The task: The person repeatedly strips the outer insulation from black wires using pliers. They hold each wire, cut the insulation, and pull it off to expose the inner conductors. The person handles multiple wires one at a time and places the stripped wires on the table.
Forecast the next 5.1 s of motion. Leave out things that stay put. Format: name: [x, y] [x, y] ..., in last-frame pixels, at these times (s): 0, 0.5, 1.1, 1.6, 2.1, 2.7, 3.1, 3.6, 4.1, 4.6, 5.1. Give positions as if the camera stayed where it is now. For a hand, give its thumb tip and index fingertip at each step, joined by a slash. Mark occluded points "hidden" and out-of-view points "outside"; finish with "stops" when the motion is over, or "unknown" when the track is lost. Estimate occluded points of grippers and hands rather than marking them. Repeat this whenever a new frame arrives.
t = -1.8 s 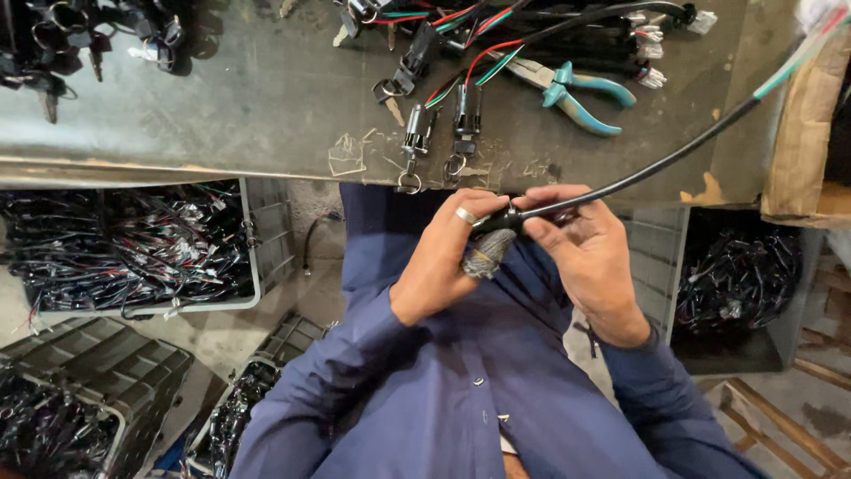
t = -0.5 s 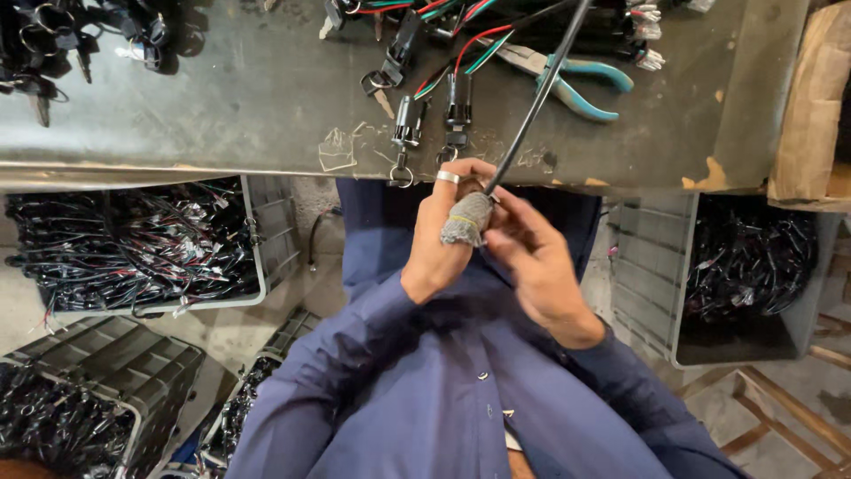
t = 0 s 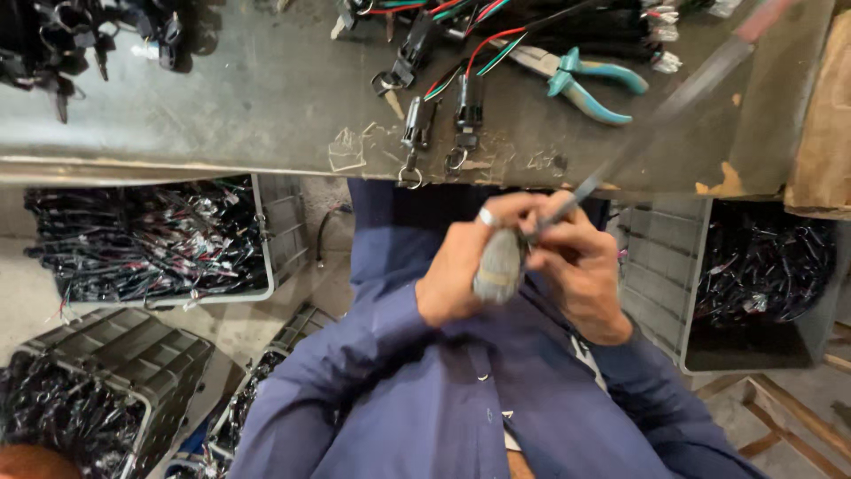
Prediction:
teal-handled needle-nose pliers: [564, 73] [552, 83] [539, 251] [532, 236] [524, 236] [508, 248] [495, 245] [512, 238] [548, 111] [531, 98] [531, 98]
key switch with black cable: [618, 157] [525, 87] [608, 189] [493, 134] [508, 132] [528, 137] [522, 133] [542, 148] hidden hidden hidden
key switch with black cable: hidden hidden hidden hidden hidden hidden hidden hidden hidden [506, 5] [596, 221]
left hand: [532, 258]/[533, 207] [485, 200]/[475, 179] [500, 240]/[516, 213] [469, 241]/[473, 197] [475, 238]/[472, 217] [442, 242]/[445, 199] [437, 248]/[440, 200] [472, 273]/[477, 213] [360, 116]/[346, 13] [440, 56]/[470, 12] [538, 245]/[544, 217]
right hand: [525, 257]/[526, 237] [551, 129]/[593, 92] [547, 264]/[540, 224] [537, 258]/[526, 208] [534, 256]/[523, 218] [504, 258]/[513, 238] [494, 266]/[497, 237] [515, 252]/[502, 224] [552, 159]/[576, 96] [575, 127]/[555, 54] [789, 166]/[701, 197]

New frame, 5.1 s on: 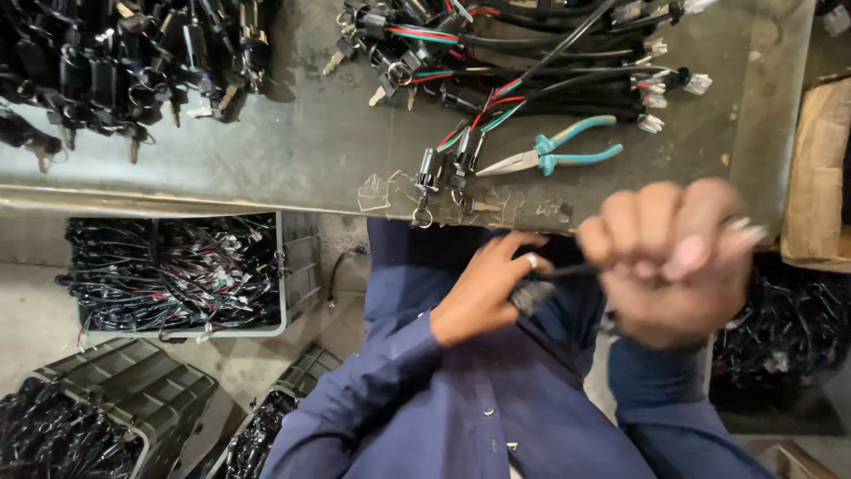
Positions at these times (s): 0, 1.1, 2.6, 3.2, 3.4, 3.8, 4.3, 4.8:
teal-handled needle-nose pliers: [544, 156] [544, 156] [544, 156] [544, 156] [544, 156] [538, 164] [539, 298] [539, 281]
key switch with black cable: [598, 267] [628, 198] [627, 210] [612, 203] [621, 240] [535, 169] [566, 257] [544, 204]
left hand: [548, 291]/[553, 265] [524, 286]/[539, 252] [510, 266]/[496, 238] [518, 281]/[511, 243] [526, 273]/[520, 245] [503, 248]/[498, 229] [501, 291]/[505, 258] [486, 288]/[490, 251]
right hand: [748, 220]/[681, 246] [549, 268]/[544, 247] [521, 279]/[518, 245] [525, 288]/[520, 267] [511, 288]/[511, 271] [540, 189]/[558, 142] [535, 325]/[529, 287] [536, 304]/[528, 265]

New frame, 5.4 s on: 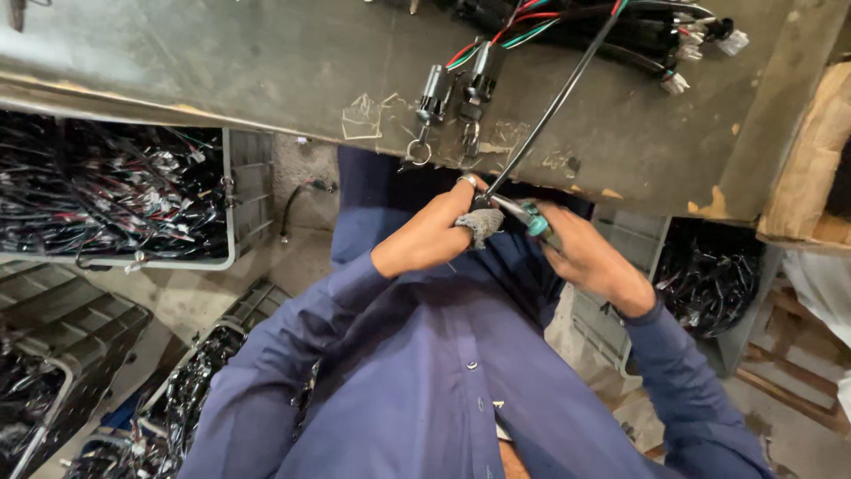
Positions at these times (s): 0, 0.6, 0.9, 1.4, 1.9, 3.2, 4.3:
teal-handled needle-nose pliers: [535, 221] [521, 232] [510, 235] [535, 234] [615, 174] [643, 98] [643, 98]
key switch with black cable: [548, 117] [564, 113] [572, 115] [595, 152] outside hidden hidden
key switch with black cable: hidden hidden hidden hidden hidden [670, 175] [633, 180]
left hand: [495, 215]/[489, 200] [460, 204]/[462, 182] [453, 223]/[463, 180] [520, 263]/[533, 206] [282, 51]/outside [558, 231]/[572, 216] [523, 243]/[527, 187]
right hand: [542, 243]/[533, 203] [515, 243]/[523, 226] [500, 257]/[504, 226] [510, 238]/[504, 214] [579, 184]/[601, 153] outside [561, 216]/[557, 204]

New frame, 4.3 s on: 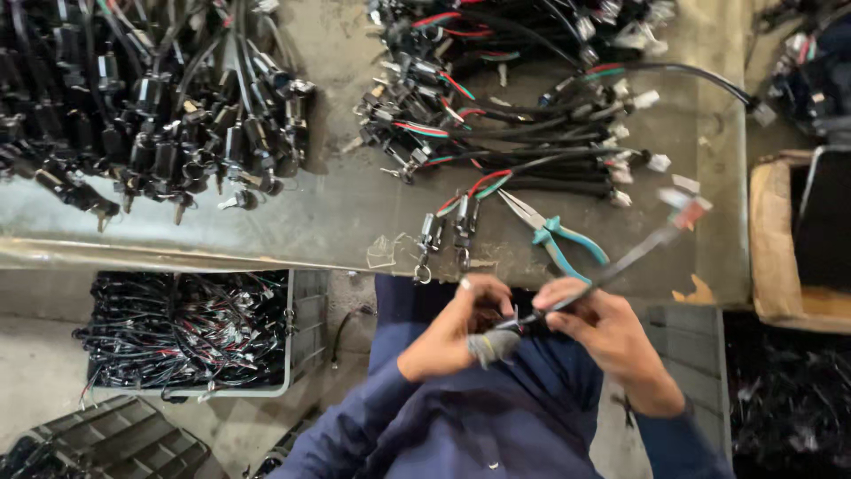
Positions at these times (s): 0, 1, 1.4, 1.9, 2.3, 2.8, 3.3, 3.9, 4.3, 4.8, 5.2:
teal-handled needle-nose pliers: [547, 230] [547, 230] [547, 230] [547, 230] [564, 239] [539, 313] [534, 314] [526, 312] [524, 314] [515, 324] [517, 327]
key switch with black cable: [596, 282] [636, 293] [620, 259] [648, 276] [534, 195] [623, 258] [615, 296] [531, 228] [543, 228] [542, 238] [551, 249]
left hand: [511, 341]/[508, 294] [515, 311]/[506, 287] [505, 313]/[511, 282] [520, 300]/[519, 280] [475, 270]/[472, 257] [484, 286]/[505, 281] [496, 321]/[502, 287] [486, 311]/[481, 297] [470, 313]/[468, 285] [462, 318]/[465, 284] [474, 327]/[478, 281]
right hand: [548, 317]/[543, 307] [533, 313]/[534, 282] [513, 340]/[510, 303] [526, 320]/[520, 302] [564, 263]/[588, 249] [546, 341]/[533, 297] [548, 322]/[535, 293] [548, 329]/[533, 296] [534, 326]/[528, 304] [515, 345]/[515, 317] [508, 345]/[508, 318]

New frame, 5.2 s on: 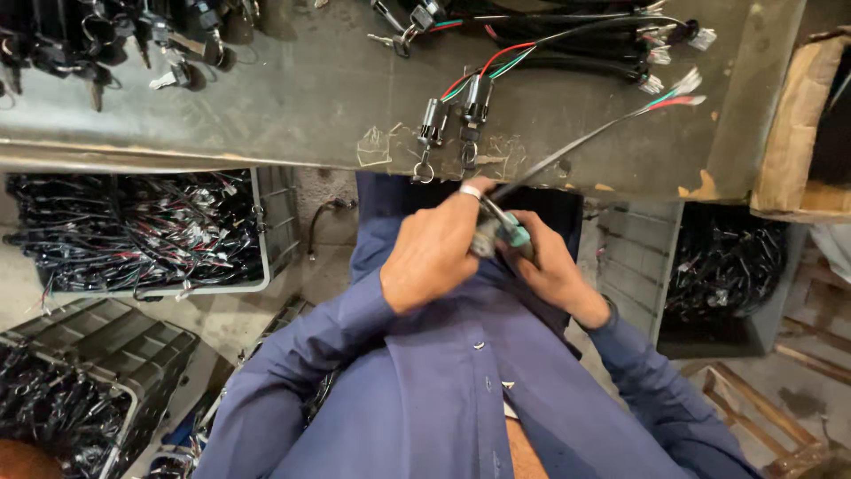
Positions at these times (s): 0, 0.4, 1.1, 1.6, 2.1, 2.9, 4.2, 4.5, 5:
teal-handled needle-nose pliers: [515, 233] [519, 233] [569, 201] [557, 148] [577, 73] stops
key switch with black cable: [569, 148] [571, 137] [459, 32] hidden hidden hidden hidden hidden hidden
key switch with black cable: [512, 57] [512, 57] [512, 57] [510, 42] [598, 40] [630, 191] [640, 183] [659, 128] [585, 134]
key switch with black cable and collar: [564, 33] [564, 33] [564, 33] [564, 33] [584, 13] [557, 6] stops
left hand: [473, 239]/[480, 187] [468, 226]/[473, 175] [397, 173]/[375, 127] [464, 89]/[472, 41] [513, 101]/[535, 64] [566, 247]/[577, 215] [528, 228]/[546, 190] [517, 191]/[512, 160] [516, 205]/[521, 167]
right hand: [503, 251]/[504, 223] [507, 245]/[510, 224] [544, 205]/[558, 185] [579, 171]/[578, 125] [560, 154]/[533, 123] [805, 152]/[723, 159] [548, 203]/[582, 142] [551, 200]/[551, 171] [521, 229]/[518, 197]

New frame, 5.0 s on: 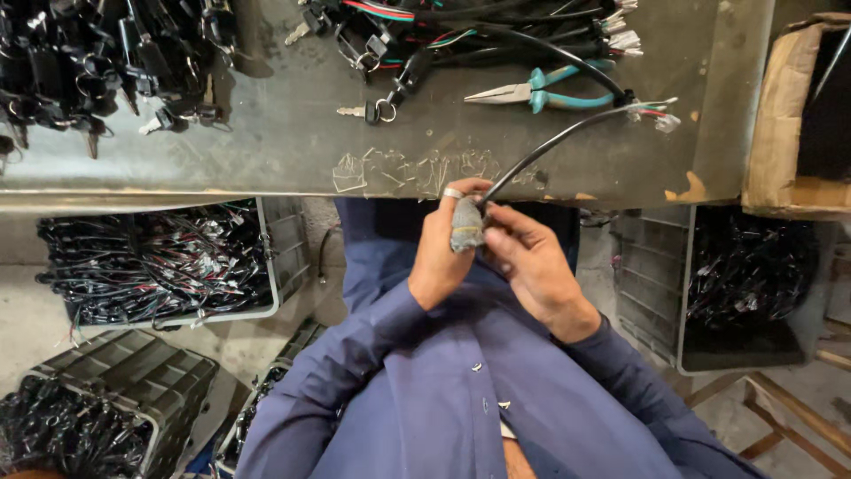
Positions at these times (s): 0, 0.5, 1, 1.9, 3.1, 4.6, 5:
teal-handled needle-nose pliers: [537, 92] [537, 92] [558, 232] [514, 231] [488, 247] [510, 109] [514, 106]
key switch with black cable: [545, 146] [553, 126] [526, 129] [504, 118] [504, 133] hidden hidden
key switch with black cable: hidden hidden hidden hidden hidden outside [569, 156]
left hand: [485, 220]/[485, 184] [470, 199]/[479, 184] [458, 199]/[466, 187] [459, 235]/[456, 195] [428, 248]/[428, 211] [339, 53]/outside [499, 243]/[497, 227]
right hand: [496, 244]/[492, 213] [499, 218]/[502, 172] [525, 251]/[530, 221] [517, 253]/[507, 214] [484, 270]/[487, 242] [521, 155]/[526, 113] [689, 17]/[639, 75]

